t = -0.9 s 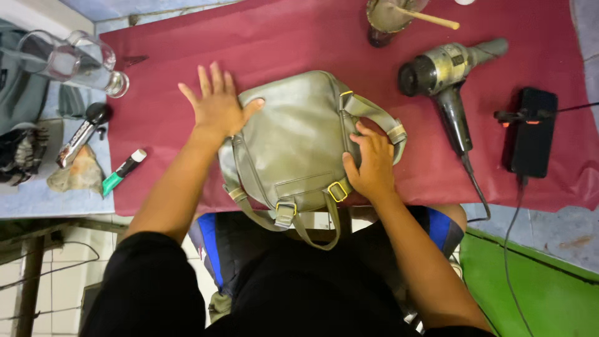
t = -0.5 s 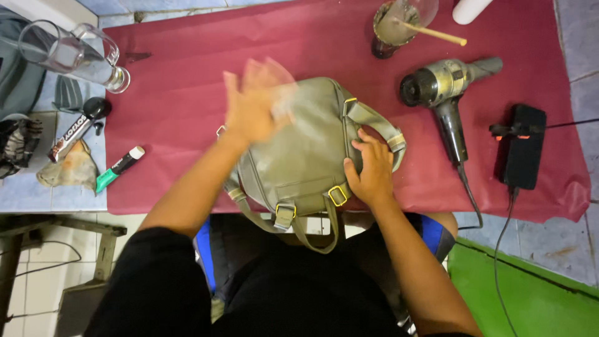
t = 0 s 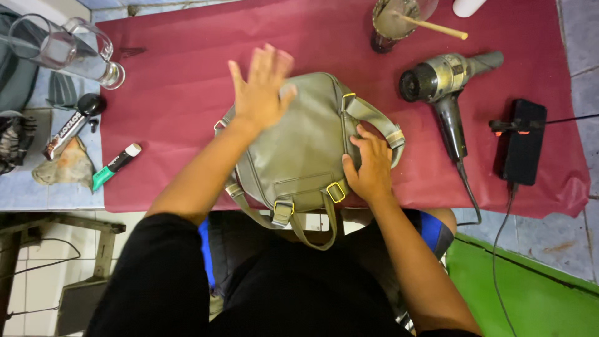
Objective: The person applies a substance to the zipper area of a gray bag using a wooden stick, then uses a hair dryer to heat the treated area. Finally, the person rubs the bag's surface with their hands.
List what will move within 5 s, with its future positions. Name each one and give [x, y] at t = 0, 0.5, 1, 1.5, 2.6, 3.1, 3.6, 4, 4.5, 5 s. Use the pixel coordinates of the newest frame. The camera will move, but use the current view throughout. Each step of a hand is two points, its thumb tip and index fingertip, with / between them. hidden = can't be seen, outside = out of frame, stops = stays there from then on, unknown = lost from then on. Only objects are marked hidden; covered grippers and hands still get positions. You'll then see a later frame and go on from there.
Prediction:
gray leather backpack: [296, 145] [296, 145] [296, 145] [296, 145] [296, 145] [296, 145] [296, 145] [290, 145] [285, 130] [232, 173]
left hand: [295, 88]/[287, 56] [290, 81]/[269, 52] [293, 120]/[300, 92] [267, 128]/[270, 100] [266, 116]/[270, 87] [288, 114]/[296, 86] [294, 103]/[300, 72] [260, 100]/[254, 88] [226, 141]/[224, 129] [190, 225]/[179, 182]
right hand: [346, 158]/[352, 140] [344, 157]/[351, 142] [344, 157]/[351, 141] [345, 156]/[350, 142] [345, 156]/[350, 142] [345, 157]/[350, 139] [344, 157]/[349, 143] [343, 155]/[350, 141] [348, 165]/[358, 141] [275, 151]/[275, 132]

